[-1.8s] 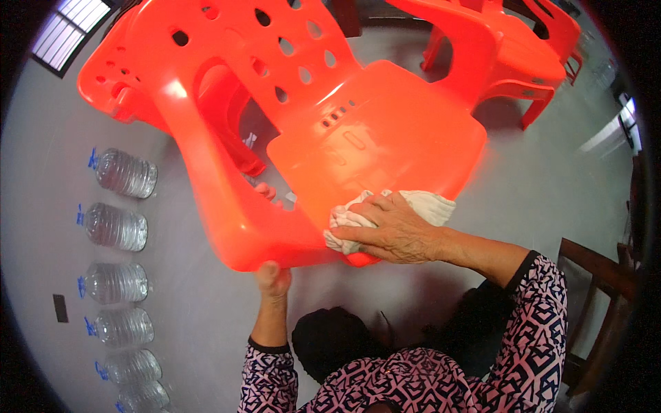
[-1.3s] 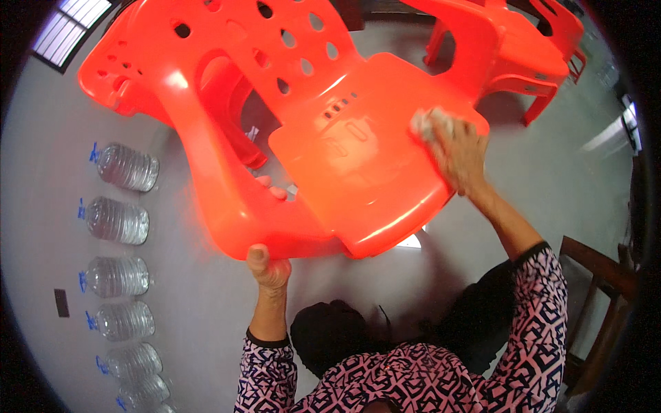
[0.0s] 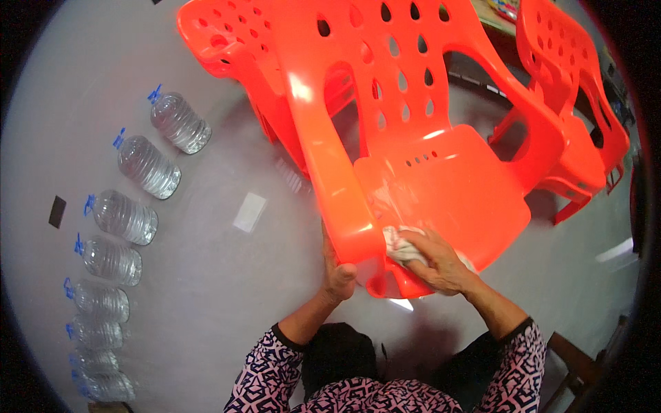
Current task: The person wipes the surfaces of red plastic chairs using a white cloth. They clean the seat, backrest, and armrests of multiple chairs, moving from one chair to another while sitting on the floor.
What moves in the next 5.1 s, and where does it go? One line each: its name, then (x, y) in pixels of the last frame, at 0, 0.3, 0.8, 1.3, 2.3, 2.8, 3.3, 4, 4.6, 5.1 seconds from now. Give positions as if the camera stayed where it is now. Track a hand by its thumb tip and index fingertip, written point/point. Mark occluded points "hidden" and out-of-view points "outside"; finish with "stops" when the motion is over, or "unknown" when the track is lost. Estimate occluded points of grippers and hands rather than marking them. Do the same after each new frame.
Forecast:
white cloth: (408, 248) (366, 234) (288, 104) (332, 183) (355, 163) (378, 221) (378, 206) (272, 233) (469, 208) (558, 192)
red plastic armchair: (418, 160) (410, 156) (396, 155) (380, 138) (409, 155) (406, 157) (418, 153) (431, 160) (431, 160) (420, 163)
left hand: (346, 267)/(352, 219) (335, 243)/(355, 212) (375, 265)/(382, 215) (327, 157)/(301, 129) (317, 133)/(317, 130) (395, 207)/(367, 183) (392, 192)/(371, 178) (266, 273)/(279, 222) (401, 249)/(410, 210) (315, 230)/(300, 240)
right hand: (409, 261)/(401, 230) (395, 256)/(360, 225) (297, 125)/(275, 104) (320, 156)/(301, 94) (357, 268)/(407, 212) (372, 283)/(419, 230) (368, 286)/(415, 230) (326, 337)/(342, 281) (458, 224)/(457, 200) (571, 186)/(565, 177)

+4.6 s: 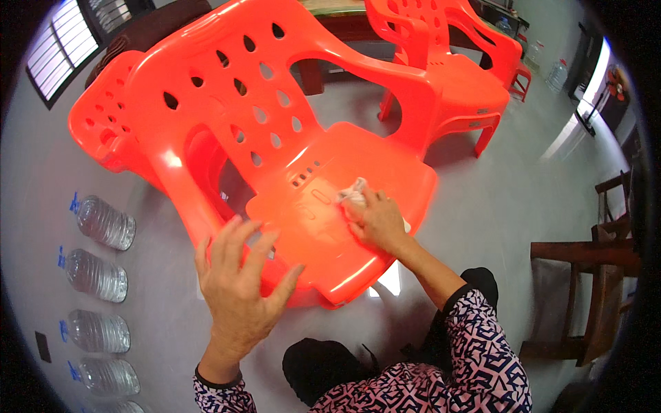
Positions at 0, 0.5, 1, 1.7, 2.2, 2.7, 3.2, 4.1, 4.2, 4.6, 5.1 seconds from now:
white cloth: (359, 196) (443, 135) (397, 209) (384, 219) (387, 246) (410, 165) (415, 120) (420, 98) (416, 137) (432, 130) (426, 170)
red plastic armchair: (306, 174) (297, 182) (259, 195) (254, 194) (267, 189) (262, 194) (265, 198) (269, 194) (270, 193) (272, 191) (278, 189)
left hand: (285, 266)/(271, 234) (222, 279)/(210, 292) (344, 241)/(333, 210) (383, 166)/(347, 141) (400, 166)/(363, 137) (379, 170)/(367, 157) (406, 177)/(384, 161) (386, 163)/(393, 162) (370, 158)/(389, 158) (356, 159)/(385, 141) (343, 154)/(383, 143)
right hand: (357, 215)/(345, 196) (453, 123)/(445, 118) (405, 193)/(404, 191) (382, 225)/(384, 208) (386, 236)/(382, 231) (381, 192)/(401, 171) (400, 133)/(409, 108) (409, 124)/(420, 94) (391, 160)/(402, 136) (398, 141)/(397, 120) (398, 187)/(393, 161)

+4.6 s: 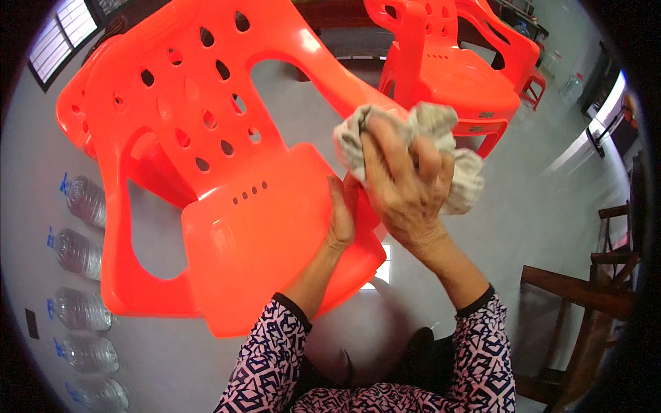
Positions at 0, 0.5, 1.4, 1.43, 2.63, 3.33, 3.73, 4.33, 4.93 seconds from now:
white cloth: (413, 150) (408, 189) (404, 203) (410, 205) (419, 163) (441, 186) (424, 160) (341, 64) (319, 19)
red plastic armchair: (250, 193) (249, 194) (248, 194) (254, 192) (252, 194) (259, 188) (267, 189) (261, 185) (270, 198)
left hand: (327, 174)/(366, 153) (316, 166)/(365, 155) (331, 161)/(373, 157) (334, 160)/(376, 157) (358, 181)/(362, 166) (386, 193)/(388, 182) (406, 228)/(398, 210) (378, 210)/(363, 191) (355, 200)/(328, 177)
right hand: (373, 159)/(372, 136) (375, 204)/(371, 177) (350, 198)/(362, 195) (351, 201)/(366, 202) (431, 137)/(412, 122) (454, 163)/(445, 148) (444, 183)/(417, 150) (348, 85)/(325, 69) (329, 33)/(310, 19)

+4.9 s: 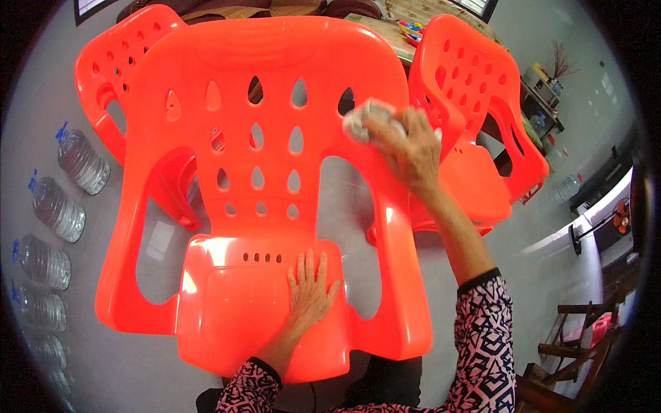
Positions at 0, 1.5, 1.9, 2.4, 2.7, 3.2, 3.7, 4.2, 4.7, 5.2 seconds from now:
white cloth: (377, 122) (389, 85) (383, 102) (377, 79) (389, 144) (378, 100) (389, 170) (353, 89) (359, 97) (367, 158)
right hand: (379, 140)/(369, 121) (385, 93)/(378, 69) (386, 123)/(371, 94) (378, 99)/(361, 66) (394, 173)/(376, 143) (374, 73)/(358, 38) (391, 195)/(375, 168) (344, 94)/(330, 69) (354, 101)/(335, 74) (351, 159)/(342, 140)

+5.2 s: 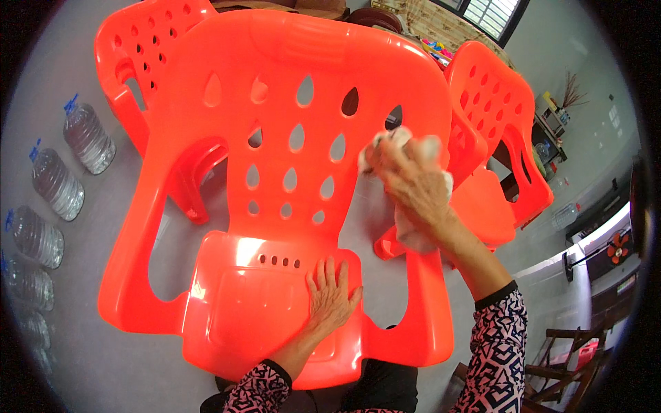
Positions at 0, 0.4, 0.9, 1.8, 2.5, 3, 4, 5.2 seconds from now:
white cloth: (405, 170) (397, 132) (400, 76) (438, 119) (429, 139) (416, 133) (427, 254) (376, 121)
left hand: (359, 290)/(342, 262) (359, 292)/(342, 265) (358, 293)/(342, 266) (356, 291)/(338, 265) (354, 291)/(337, 265) (355, 291)/(339, 264) (354, 289)/(336, 262) (358, 305)/(349, 272)
right hand: (389, 169)/(382, 149) (390, 136)/(378, 112) (393, 70)/(388, 46) (437, 99)/(431, 71) (425, 148)/(405, 123) (410, 131)/(399, 104) (422, 244)/(425, 206) (371, 116)/(368, 90)

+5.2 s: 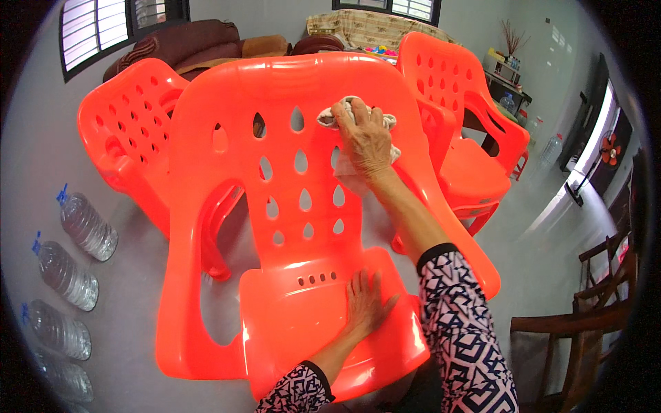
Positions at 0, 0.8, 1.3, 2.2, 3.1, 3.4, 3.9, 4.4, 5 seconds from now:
white cloth: (353, 129) (329, 144) (328, 194) (327, 205) (336, 212) (317, 216) (295, 200) (300, 140) (305, 173)
right hand: (348, 127)/(338, 106) (336, 133)/(332, 109) (324, 202)/(313, 182) (324, 213)/(314, 195) (337, 222)/(324, 200) (325, 222)/(310, 202) (299, 208)/(292, 184) (313, 136)/(311, 106) (314, 171)/(301, 149)

